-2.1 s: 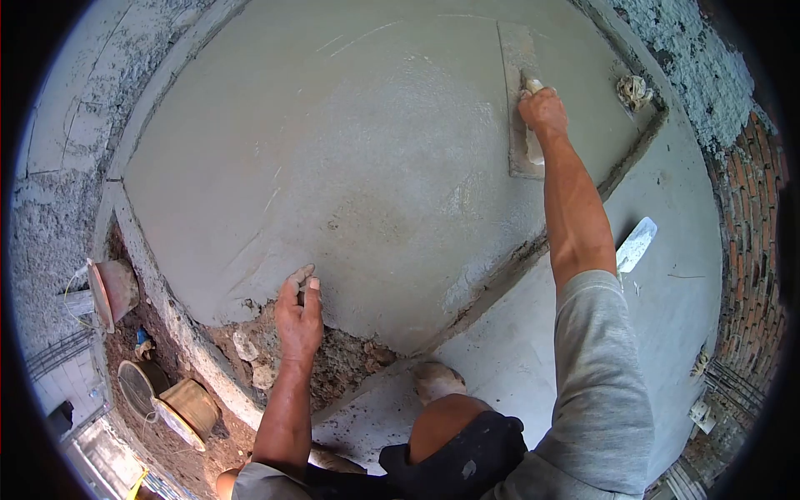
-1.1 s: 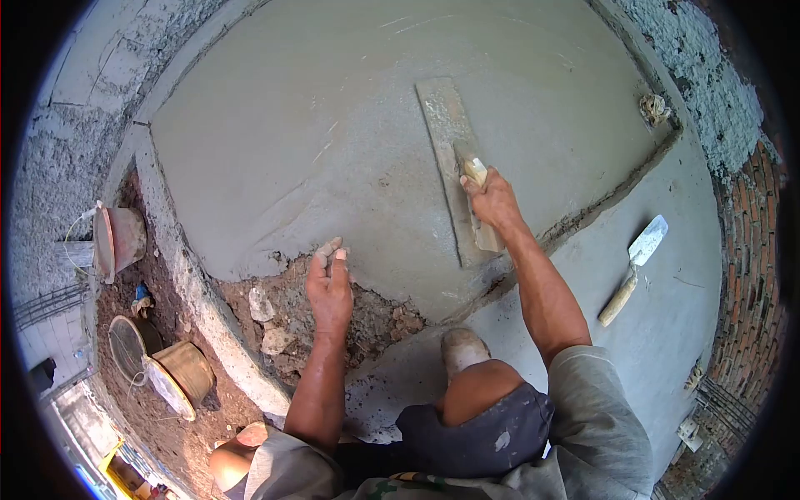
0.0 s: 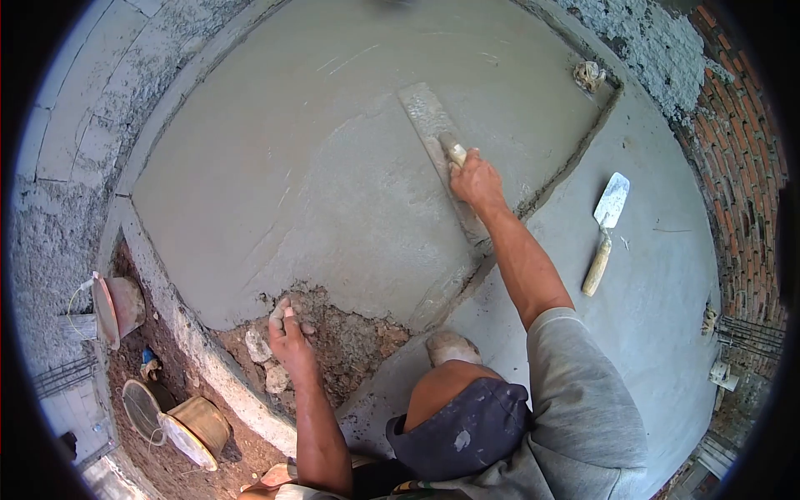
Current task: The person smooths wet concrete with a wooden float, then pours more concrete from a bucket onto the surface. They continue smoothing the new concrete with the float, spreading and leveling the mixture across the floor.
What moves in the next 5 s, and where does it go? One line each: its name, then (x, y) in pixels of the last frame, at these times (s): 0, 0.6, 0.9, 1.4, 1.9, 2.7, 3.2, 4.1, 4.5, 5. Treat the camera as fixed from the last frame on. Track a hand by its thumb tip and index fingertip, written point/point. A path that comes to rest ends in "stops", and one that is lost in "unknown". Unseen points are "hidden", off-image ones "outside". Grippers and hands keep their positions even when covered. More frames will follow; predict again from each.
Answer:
wooden float: (445, 162) (492, 142) (384, 154) (325, 327) (245, 344) (214, 365) (200, 376) stops
left hand: (288, 309)/(288, 299) (317, 298)/(317, 289) (298, 291)/(293, 283) (203, 422)/(192, 409) (260, 469)/(255, 465) (250, 477)/(249, 469) (292, 476)/(291, 471) unknown
right hand: (459, 167)/(474, 159) (497, 128)/(508, 141) (379, 156)/(395, 157) (326, 349)/(326, 324) (252, 385)/(251, 369) (202, 403)/(206, 390) (242, 412)/(247, 404) (163, 492)/(155, 472) (214, 471)/(225, 458) (194, 386)/(206, 382)

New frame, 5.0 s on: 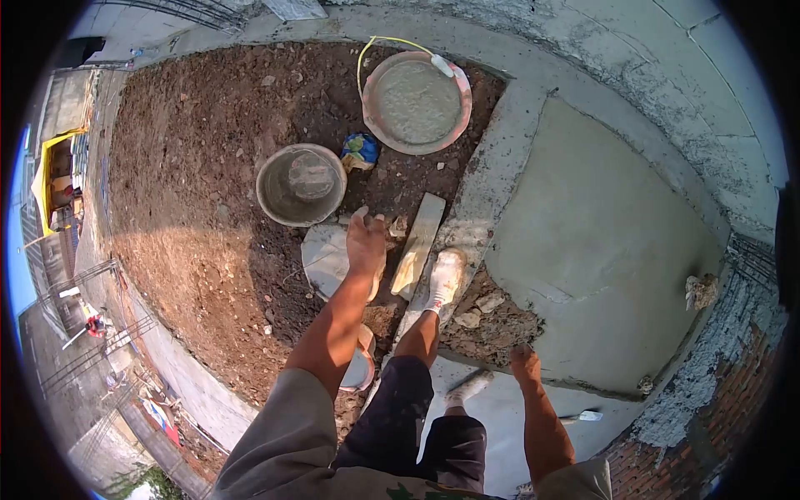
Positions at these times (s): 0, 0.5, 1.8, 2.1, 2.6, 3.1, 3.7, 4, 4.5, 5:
red-rimmed bucket with yellow handle: (416, 102) (410, 111) (516, 372) (515, 371) (490, 349) (458, 344) (475, 352) (501, 364) (530, 348) (509, 322)
left hand: (380, 218)/(366, 211) (384, 65)/(364, 60) (553, 406)/(530, 412) (506, 353)/(492, 360) (499, 327)/(480, 317) (472, 321)/(456, 320) (493, 329)/(481, 323) (498, 338)/(477, 332) (475, 370)/(472, 369) (459, 350)/(467, 349)
right hand: (509, 352)/(513, 353) (475, 313)/(474, 317) (560, 421)/(544, 420) (532, 378)/(524, 375) (547, 386)/(548, 384) (541, 389)/(527, 384) (549, 399)/(542, 391) (570, 396)/(569, 390) (564, 408)/(582, 389) (498, 326)/(517, 315)

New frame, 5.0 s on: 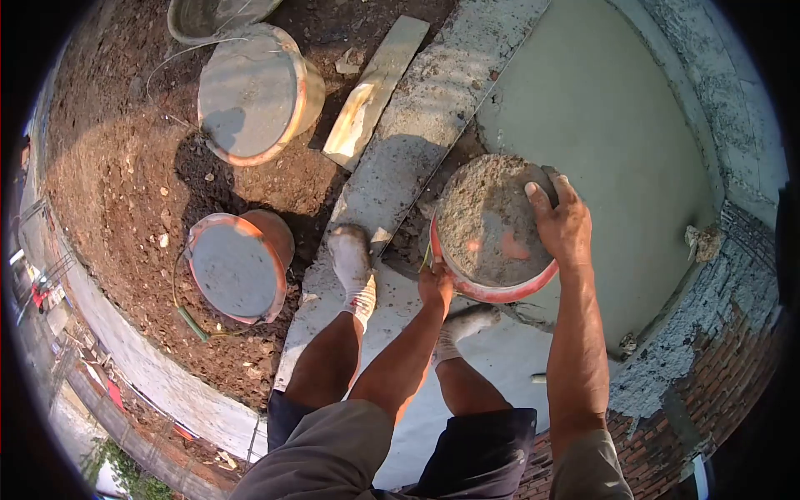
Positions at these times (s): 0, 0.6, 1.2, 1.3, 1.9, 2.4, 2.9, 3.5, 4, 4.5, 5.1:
wooden float: (375, 94) (375, 94) (375, 94) (375, 94) (375, 94) (367, 98) (552, 279) (486, 282) (539, 302) (566, 276) (523, 309)
red-rimmed bucket with yellow handle: (496, 227) (484, 199) (371, 188) (274, 193) (136, 125) stops
left hand: (427, 259)/(438, 259) (403, 222)/(404, 236) (50, 239)/(77, 249) unknown
right hand: (532, 183)/(555, 175) (532, 157)/(546, 162) (418, 89)/(368, 121) (256, 95)/(239, 128) (382, 188)/(394, 200) (365, 97)/(382, 95) (556, 297)/(556, 293) (486, 308)/(506, 292) (533, 328)/(551, 315) (556, 303)/(565, 296) (530, 334)/(545, 320)

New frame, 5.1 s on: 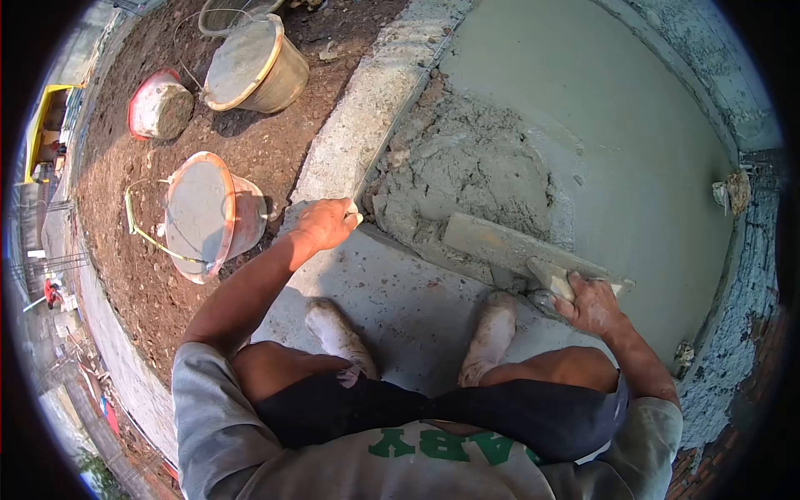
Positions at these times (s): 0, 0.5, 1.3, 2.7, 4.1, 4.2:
wooden float: (535, 260) (394, 233) (363, 211) (457, 124) (469, 91) (468, 94)
left hand: (359, 218)/(347, 211) (327, 217)/(317, 212) (332, 201)/(326, 196) (325, 203)/(318, 200) (335, 189)/(332, 180) (331, 190)/(327, 180)
right hand: (553, 298)/(573, 282) (472, 257)/(499, 243) (464, 261)/(492, 244) (511, 146)/(530, 170) (505, 106)/(530, 115) (502, 107)/(529, 119)

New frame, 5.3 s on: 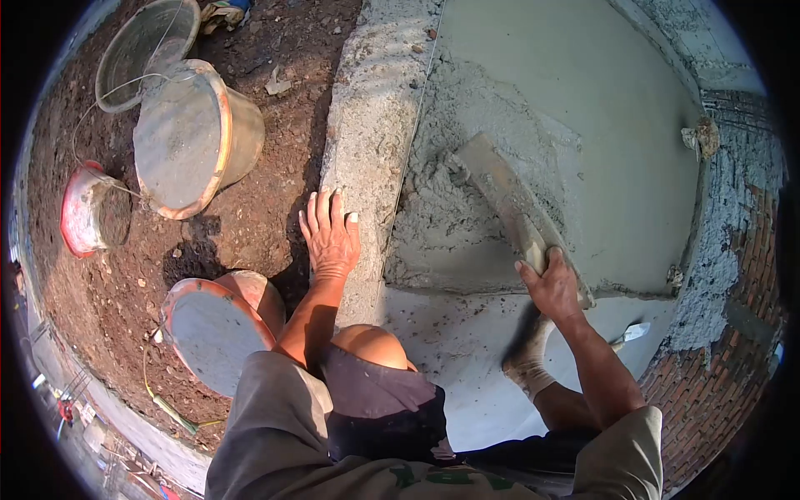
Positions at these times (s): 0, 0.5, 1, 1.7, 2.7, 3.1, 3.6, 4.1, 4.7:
wooden float: (525, 222) (464, 188) (467, 193) (475, 169) (452, 164) (537, 171) (458, 131) (437, 185) (443, 142)
right hand: (519, 260)/(542, 255) (450, 198)/(453, 219) (449, 209)/(450, 229) (459, 173)/(461, 201) (446, 174)/(453, 198) (556, 176)/(534, 194) (476, 123)/(468, 151) (445, 192)/(439, 218) (434, 139)/(440, 168)

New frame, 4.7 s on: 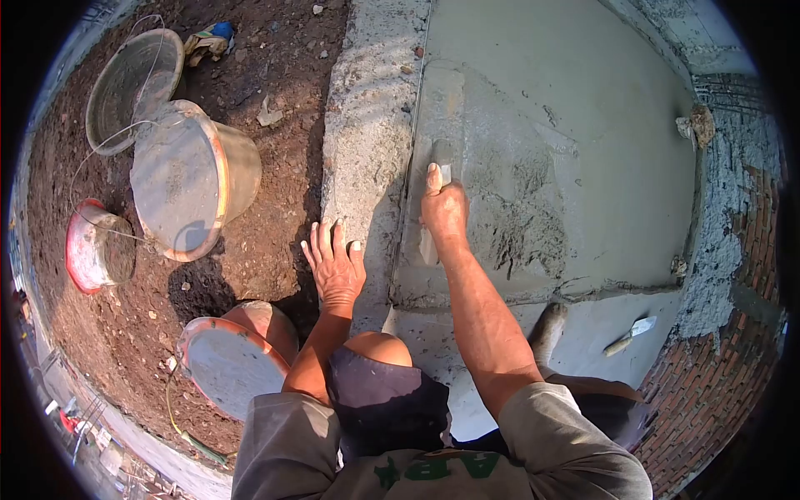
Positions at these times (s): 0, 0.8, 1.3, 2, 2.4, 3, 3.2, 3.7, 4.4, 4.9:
wooden float: (439, 165) (447, 183) (442, 217) (429, 214) (443, 214) (434, 200) (463, 141) (425, 212) (441, 130) (469, 148)
right hand: (430, 164)/(438, 190) (441, 197)/(445, 219) (441, 230)/(441, 248) (430, 227)/(426, 245) (432, 233)/(433, 246) (425, 208)/(428, 224) (464, 130)/(461, 152) (420, 238)/(423, 249) (435, 127)/(438, 151) (462, 148)/(466, 167)

